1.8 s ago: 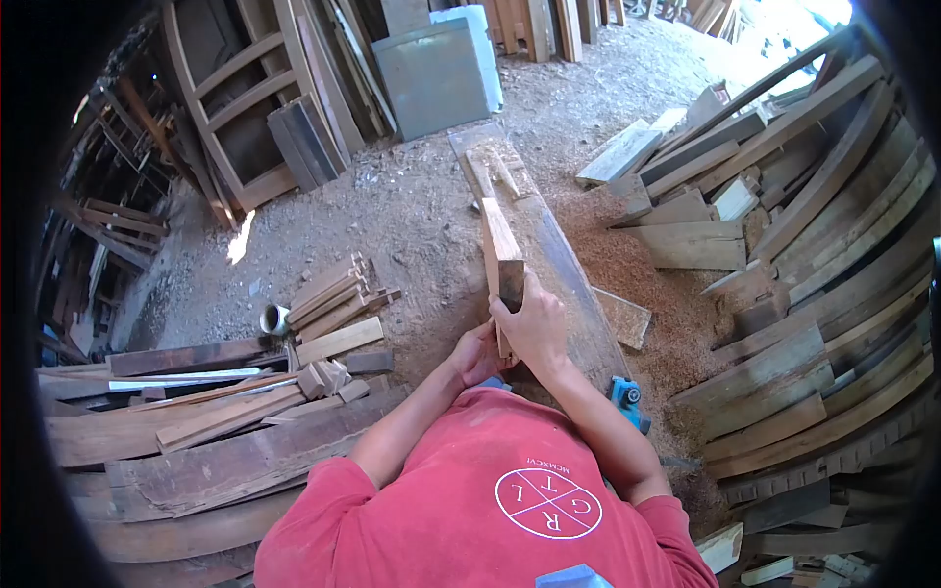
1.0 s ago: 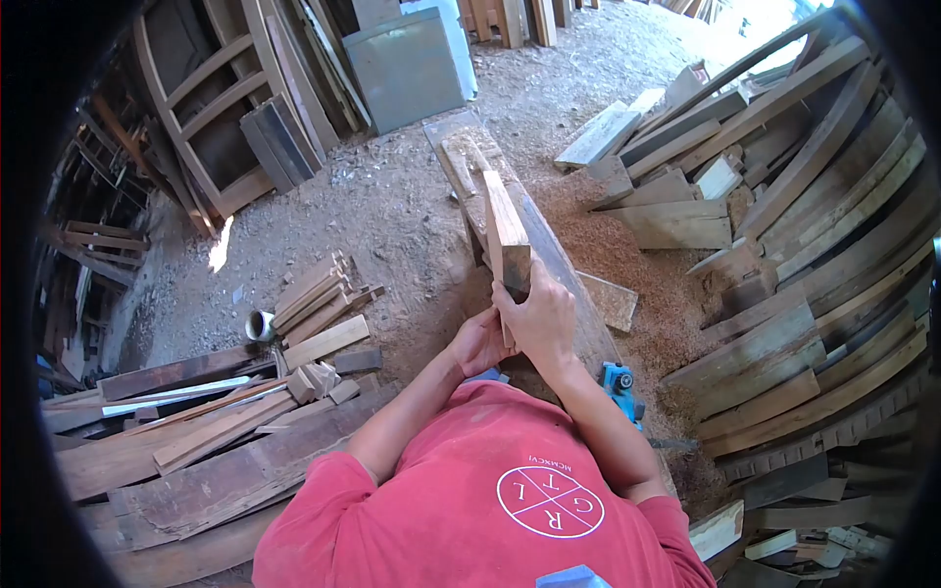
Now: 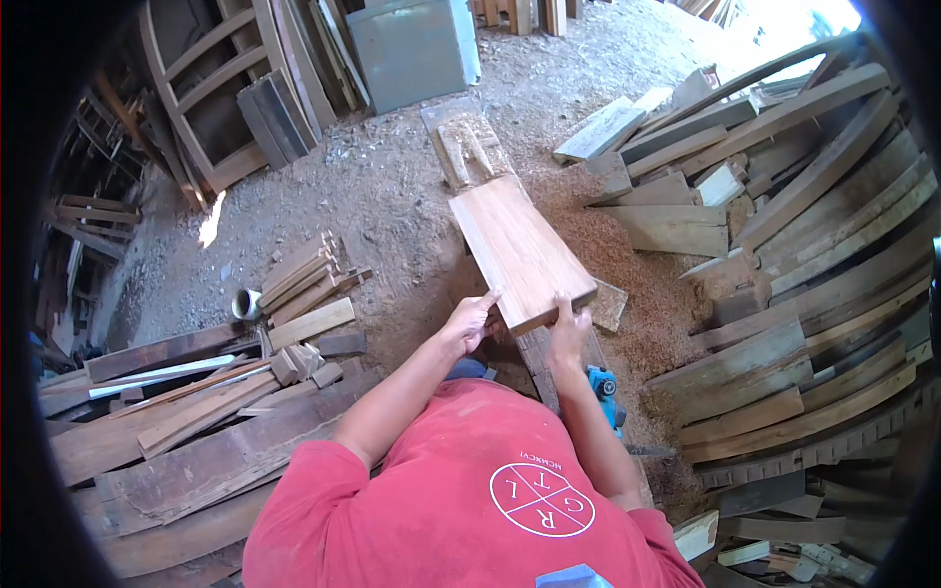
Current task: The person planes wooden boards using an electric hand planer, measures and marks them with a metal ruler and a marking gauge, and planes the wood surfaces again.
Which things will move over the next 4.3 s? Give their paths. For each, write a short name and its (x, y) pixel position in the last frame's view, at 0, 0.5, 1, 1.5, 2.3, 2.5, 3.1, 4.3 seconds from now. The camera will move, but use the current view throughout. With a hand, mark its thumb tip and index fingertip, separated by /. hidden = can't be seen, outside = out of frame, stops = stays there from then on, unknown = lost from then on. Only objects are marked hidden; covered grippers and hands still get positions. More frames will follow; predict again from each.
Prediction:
blue electric hand planer: (603, 398) (589, 411) (590, 402) (570, 345) (559, 282) (551, 262) (520, 187) (514, 188)
left hand: (497, 286)/(507, 298) (509, 291)/(481, 283) (547, 344)/(534, 283) (505, 274)/(458, 259) (492, 259)/(471, 245) stops
right hand: (560, 290)/(566, 288) (604, 406)/(622, 410) (594, 414)/(600, 421) (576, 366)/(588, 360) (572, 317)/(579, 292) (567, 295)/(574, 271) (532, 193)/(537, 184) (533, 194)/(536, 187)

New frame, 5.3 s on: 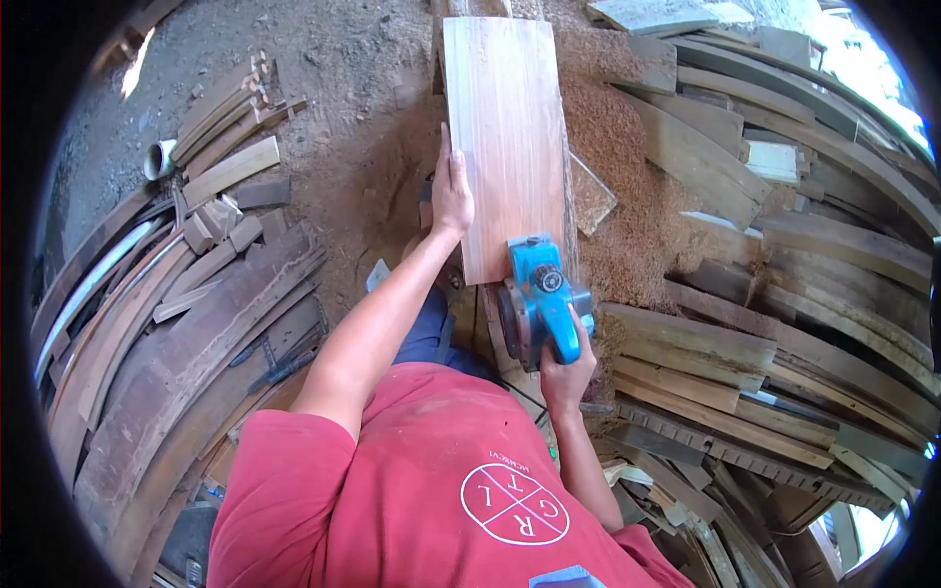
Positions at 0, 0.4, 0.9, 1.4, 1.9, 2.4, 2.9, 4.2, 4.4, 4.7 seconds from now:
grooved wooden board: (506, 144) (503, 128) (496, 135) (501, 127) (504, 140) (504, 123) (494, 147) (496, 122) stops
blue electric hand planer: (541, 301) (534, 199) (528, 88) (528, 18) (516, 309) (505, 207) (491, 62) (491, 239) (483, 196) (472, 132)
left hand: (458, 151)/(444, 126) (455, 153)/(443, 130) (459, 153)/(446, 134) (457, 151)/(445, 128) (468, 142)/(447, 112) (428, 142)/(439, 123) (478, 185)/(447, 132) (399, 102)/(382, 74) (358, 198)/(345, 180) (342, 286)/(333, 278)
right hand: (550, 340)/(567, 308) (552, 223)/(569, 191) (552, 82)/(561, 69) (544, 5)/(562, 4) (520, 350)/(543, 315) (524, 229)/(541, 188) (515, 54)/(528, 44) (496, 274)/(517, 234) (492, 220)/(512, 180) (485, 145)/(506, 112)

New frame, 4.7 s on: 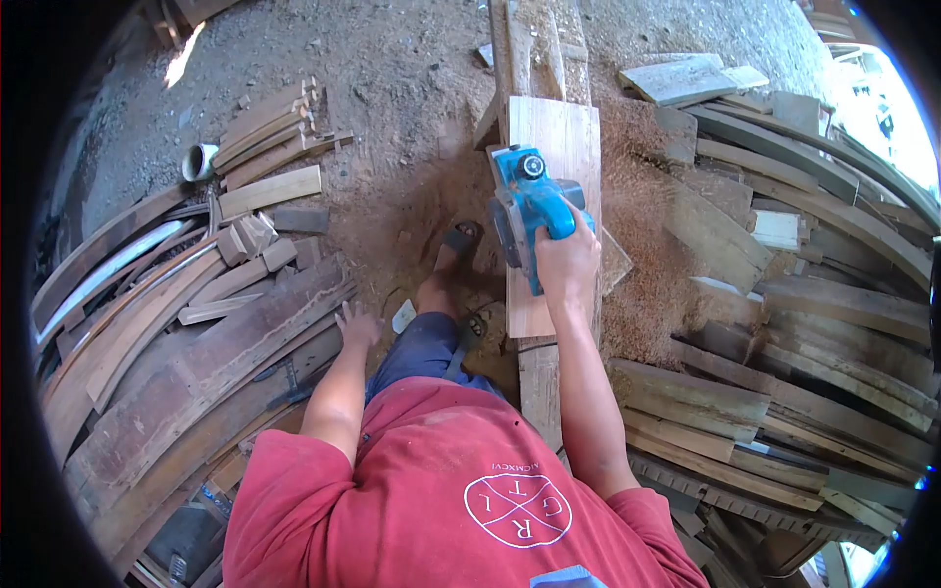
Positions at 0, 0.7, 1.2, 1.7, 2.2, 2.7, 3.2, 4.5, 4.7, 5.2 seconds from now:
grooved wooden board: (559, 206) (559, 206) (560, 210) (570, 250) (570, 241) (580, 307) (597, 295) (615, 224) (639, 252) (584, 251)
blue electric hand planer: (532, 212) (536, 86) (583, 320) (576, 371) (577, 395) (593, 390) stops
left hand: (382, 323)/(372, 314) (437, 236)/(433, 225) (533, 271)/(518, 277) (498, 215)/(509, 222) (497, 185)/(506, 199) (575, 260)/(552, 272) (584, 229)/(566, 250) (569, 151)/(570, 164) (571, 133)/(566, 145) (532, 245)/(524, 194)
right hand: (544, 226)/(562, 198) (555, 87)/(564, 79) (594, 340)/(604, 336) (575, 391)/(584, 391) (588, 404)/(638, 394) (534, 369)/(586, 339) (544, 357)/(576, 346) (586, 296)/(635, 264) (587, 292)/(641, 260) (559, 349)/(549, 320)

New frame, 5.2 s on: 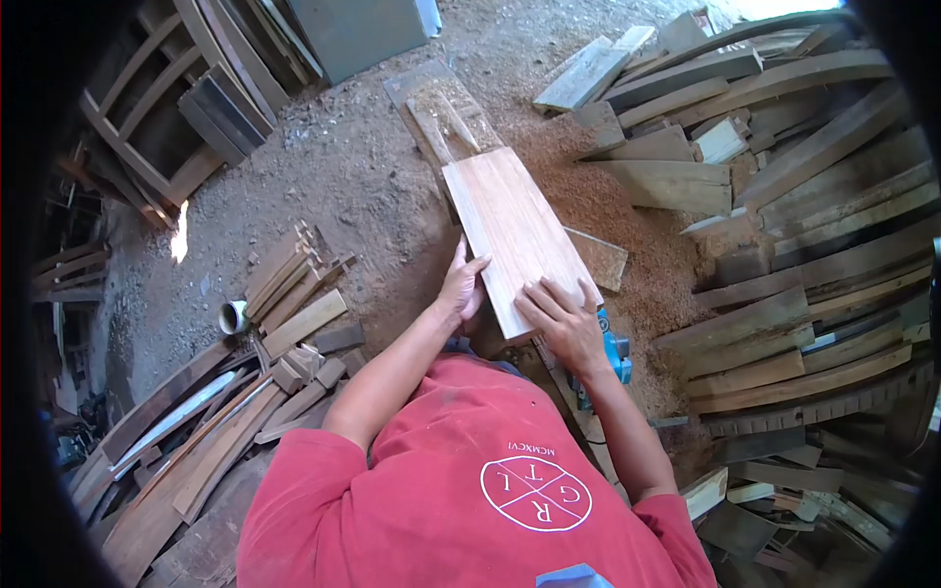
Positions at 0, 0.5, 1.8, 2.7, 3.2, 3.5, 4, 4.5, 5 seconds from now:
grooved wooden board: (519, 238) (524, 237) (507, 273) (522, 236) (505, 226) (505, 226) (505, 226) (515, 227) (522, 228)
blue electric hand planer: (612, 353) (593, 353) (593, 354) (567, 361) (537, 320) (501, 261) (464, 190) (538, 319) (484, 229)
left hand: (491, 257)/(475, 228) (500, 257)/(479, 231) (464, 289)/(468, 266) (491, 253)/(489, 229) (401, 329)/(387, 316) (388, 385)/(376, 377) (394, 235)/(392, 212) (443, 208)/(471, 187) (405, 314)/(403, 289)
right hand: (541, 318)/(521, 299) (601, 360)/(624, 352) (603, 355)/(607, 364) (571, 388)/(584, 381) (554, 342)/(555, 309) (515, 275)/(516, 245) (470, 182)/(473, 172) (558, 345)/(557, 310) (502, 235)/(504, 211)

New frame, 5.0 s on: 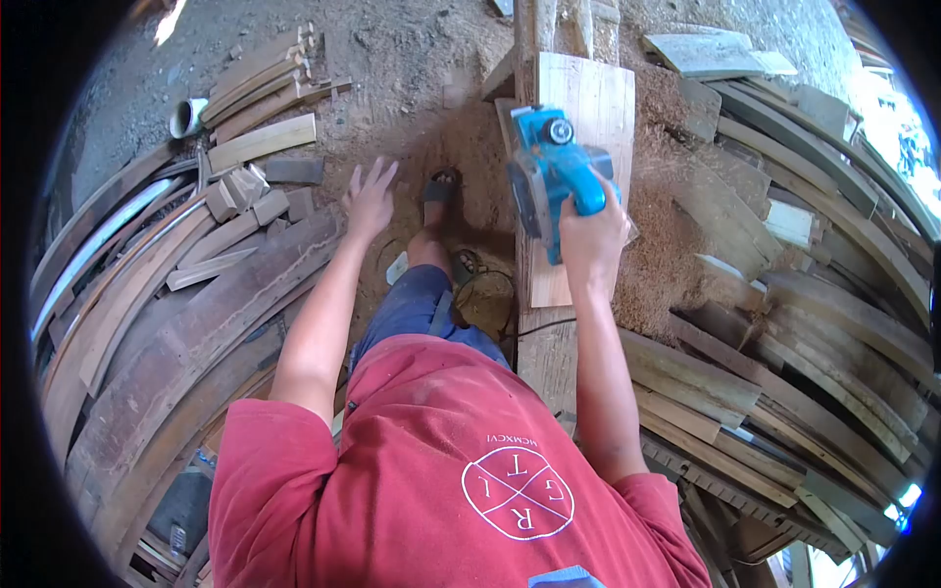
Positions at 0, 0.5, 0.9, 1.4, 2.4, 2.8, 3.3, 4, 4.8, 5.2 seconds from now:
grooved wooden board: (588, 154) (588, 154) (588, 154) (588, 154) (588, 154) (588, 154) (588, 154) (591, 114) (605, 178) (616, 164)
blue electric hand planer: (556, 176) (554, 47) (573, 269) (570, 292) (589, 80) (591, 361) (580, 370) stops
left hand: (384, 196)/(396, 164) (374, 227)/(380, 203) (415, 211)/(430, 184) unknown
right hand: (574, 197)/(592, 169) (577, 31)/(593, 25) (585, 294)/(607, 271) (578, 318)/(597, 291) (605, 70)/(624, 66) (598, 379)/(598, 380) (583, 379)/(577, 388) (584, 379)/(581, 377) stops

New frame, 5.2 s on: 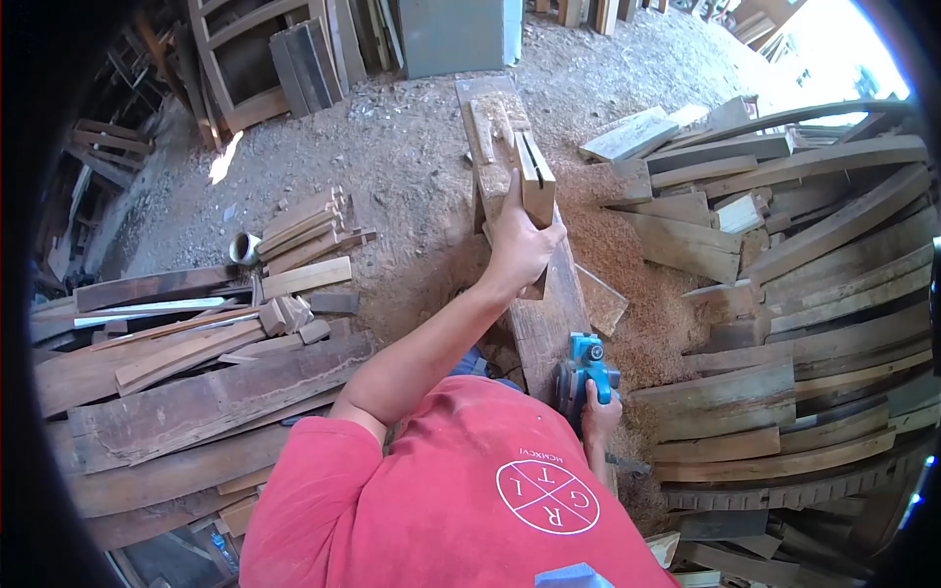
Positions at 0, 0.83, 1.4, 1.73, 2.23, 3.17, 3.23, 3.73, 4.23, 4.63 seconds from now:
grooved wooden board: (537, 194) (541, 190) (513, 191) (510, 233) (540, 232) stops
blue electric hand planer: (587, 376) (586, 376) (585, 375) (585, 374) (581, 387) (533, 284) (530, 274) (502, 210) (482, 156) (546, 291)
left hand: (561, 227)/(520, 170) (565, 216)/(518, 163) (538, 210)/(512, 174) (501, 283)/(504, 277) (544, 310)/(548, 313) (383, 357)/(377, 360) (386, 348)/(381, 350) (394, 334)/(392, 334) (504, 339)/(505, 337) (475, 336)/(471, 329)
right hand: (590, 381)/(592, 390) (592, 379)/(592, 392) (592, 379)/(592, 392) (592, 379)/(592, 392) (577, 400)/(588, 403) (548, 301)/(552, 274) (544, 290)/(548, 264) (516, 211)/(521, 198) (486, 144)/(496, 138) (562, 308)/(566, 283)

